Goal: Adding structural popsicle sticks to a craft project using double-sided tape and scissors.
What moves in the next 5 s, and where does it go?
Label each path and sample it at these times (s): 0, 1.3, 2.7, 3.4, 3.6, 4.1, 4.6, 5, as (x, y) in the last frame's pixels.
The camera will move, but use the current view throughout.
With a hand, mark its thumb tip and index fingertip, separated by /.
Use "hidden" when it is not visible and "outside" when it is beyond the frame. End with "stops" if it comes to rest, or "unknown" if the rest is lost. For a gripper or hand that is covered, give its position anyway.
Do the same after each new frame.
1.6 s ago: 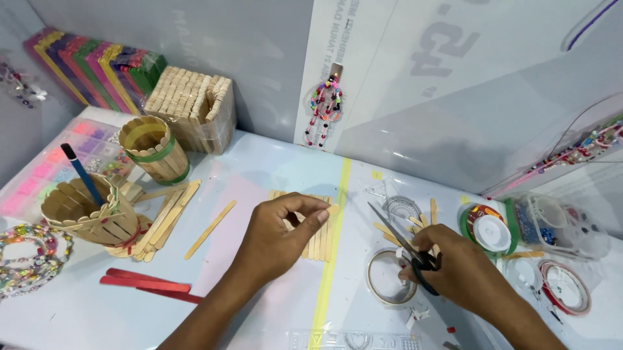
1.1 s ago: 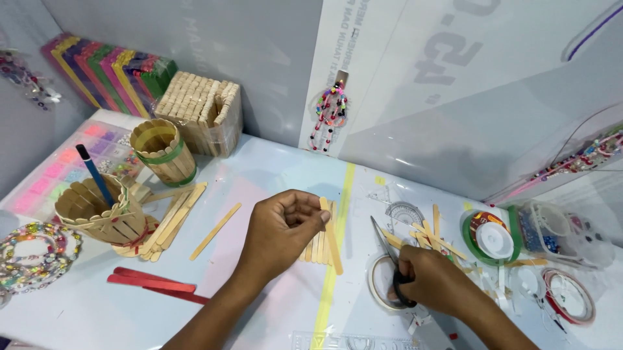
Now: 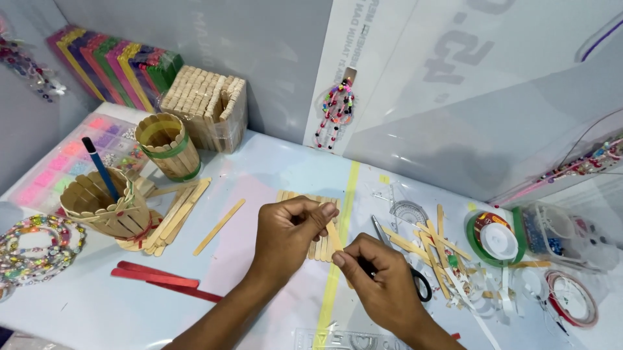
popsicle stick with double-sided tape: (336, 243) (321, 228) (337, 211) (323, 203) (320, 217) (306, 236) (303, 241) (303, 241)
left hand: (334, 207)/(332, 222) (315, 193)/(310, 215) (307, 187)/(305, 202) (289, 193)/(286, 208) (291, 205)/(280, 224) (272, 222)/(271, 223) (268, 233)/(271, 228) (269, 231)/(274, 227)
right hand: (336, 254)/(344, 274) (327, 246)/(331, 260) (375, 229)/(378, 241) (401, 196)/(395, 202) (350, 234)/(350, 208) (331, 247)/(327, 233) (327, 251)/(321, 238) (326, 251)/(321, 238)

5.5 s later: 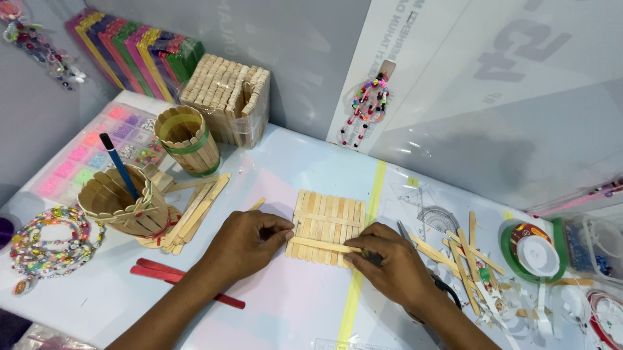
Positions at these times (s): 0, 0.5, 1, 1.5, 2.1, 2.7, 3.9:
left hand: (290, 234)/(293, 228) (290, 233)/(291, 227) (290, 233)/(292, 225) (290, 233)/(292, 225) (290, 234)/(293, 227) (288, 232)/(292, 227) (301, 214)/(292, 214)
right hand: (348, 258)/(342, 244) (349, 258)/(344, 243) (349, 257)/(343, 246) (368, 250)/(359, 240) (352, 258)/(347, 248) (350, 255)/(345, 244) (346, 251)/(344, 252)

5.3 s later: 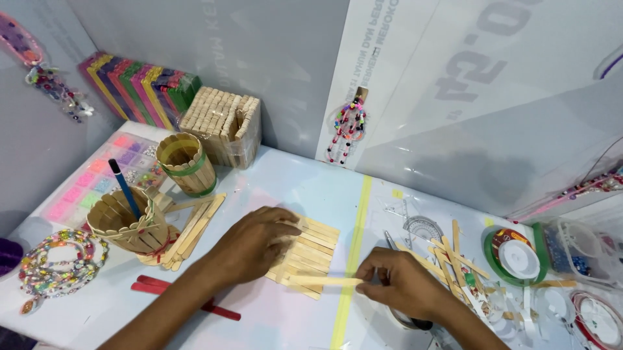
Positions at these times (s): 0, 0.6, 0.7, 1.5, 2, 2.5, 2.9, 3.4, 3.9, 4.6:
popsicle stick with double-sided tape: (323, 281) (366, 250) (369, 244) (360, 253) (356, 247) (356, 247) (356, 247) (356, 247) (357, 248) (362, 237)
left hand: (286, 249)/(301, 233) (292, 274)/(300, 238) (293, 275)/(298, 238) (316, 251)/(315, 217) (315, 253)/(318, 228) (317, 259)/(319, 232) (318, 258)/(318, 225) (318, 259)/(319, 229) (302, 233)/(301, 207) (292, 220)/(295, 200)
right hand: (359, 289)/(359, 285) (392, 273)/(396, 272) (393, 270)/(397, 267) (377, 282)/(391, 280) (324, 297)/(334, 282) (322, 294)/(329, 281) (320, 293)/(327, 279) (333, 279)/(340, 266) (368, 261)/(373, 266) (375, 253)/(372, 257)

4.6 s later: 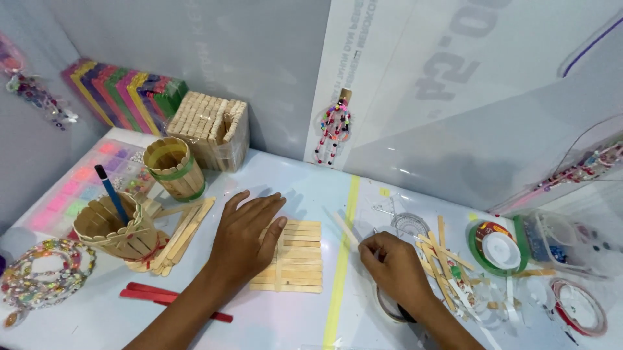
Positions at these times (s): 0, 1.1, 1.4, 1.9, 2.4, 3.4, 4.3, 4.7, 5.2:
popsicle stick with double-sided tape: (350, 234) (341, 259) (336, 259) (337, 258) (337, 258) (339, 271) (376, 245) (377, 251) (307, 214)
left hand: (282, 220)/(284, 200) (344, 253)/(352, 246) (344, 254)/(353, 246) (344, 253)/(342, 264) (342, 252)/(340, 267) (350, 262)/(348, 272) (355, 269)/(356, 292) (338, 243)/(353, 250) (311, 217)/(321, 222)
right hand: (364, 250)/(362, 254) (347, 244)/(347, 232) (347, 243)/(346, 237) (351, 242)/(345, 236) (351, 241)/(345, 235) (346, 247)/(347, 249) (410, 213)/(403, 213) (404, 215)/(397, 214) (416, 209)/(414, 206)

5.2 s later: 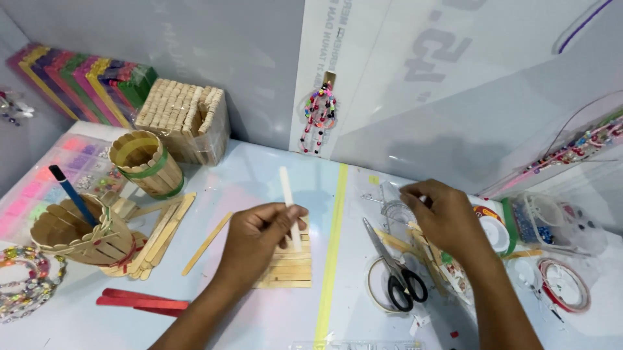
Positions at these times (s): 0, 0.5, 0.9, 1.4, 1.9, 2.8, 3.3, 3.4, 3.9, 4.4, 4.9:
popsicle stick with double-sided tape: (290, 208) (256, 185) (266, 199) (229, 203) (133, 230) (159, 219) (259, 205) (266, 206) (258, 211) stops
left hand: (296, 210)/(306, 214) (267, 183)/(263, 201) (284, 202)/(273, 219) (248, 205)/(242, 219) (152, 227)/(154, 239) (175, 220)/(175, 213) (268, 207)/(269, 204) (273, 209)/(275, 205) (271, 214)/(270, 213) stops
right hand: (405, 196)/(402, 193) (371, 232)/(360, 229) (258, 314)/(254, 294) (214, 311)/(222, 310) (336, 219)/(329, 218) (396, 306)/(399, 297) (425, 343)/(435, 341) (404, 316)/(421, 317) (316, 254)/(300, 237) (314, 258)/(299, 241) (311, 257)/(295, 237)

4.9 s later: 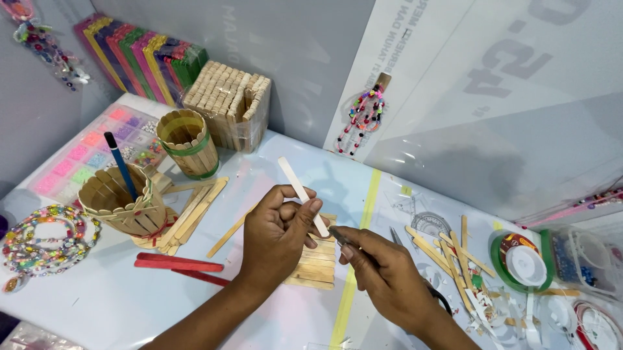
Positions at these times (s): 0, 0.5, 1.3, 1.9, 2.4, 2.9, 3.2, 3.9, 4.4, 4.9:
popsicle stick with double-sided tape: (304, 196) (302, 196) (301, 196) (307, 203) (333, 207) (338, 207) (349, 215) (365, 233) (332, 203) (324, 187)
yellow craft knife: (354, 248) (349, 247) (355, 250) (359, 253) (376, 271) (394, 290) (407, 290) (447, 272) (507, 264) hidden
white tape backing strip: hidden hidden hidden hidden hidden (344, 242) (357, 242) (404, 207) (505, 173) hidden
left hand: (317, 203)/(314, 201) (315, 203)/(309, 203) (316, 205)/(307, 205) (323, 211)/(309, 215) (336, 221)/(344, 215) (343, 227)/(350, 227) (350, 237)/(357, 230) (353, 252)/(366, 237) (325, 221)/(334, 199) (317, 208)/(317, 181)
right hand: (347, 252)/(331, 230) (344, 254)/(333, 225) (345, 255)/(332, 225) (345, 249)/(336, 239) (344, 246)/(351, 271) (352, 246)/(357, 270) (364, 237)/(368, 263) (437, 208)/(436, 232) (511, 189)/(495, 212) (476, 250)/(458, 233)

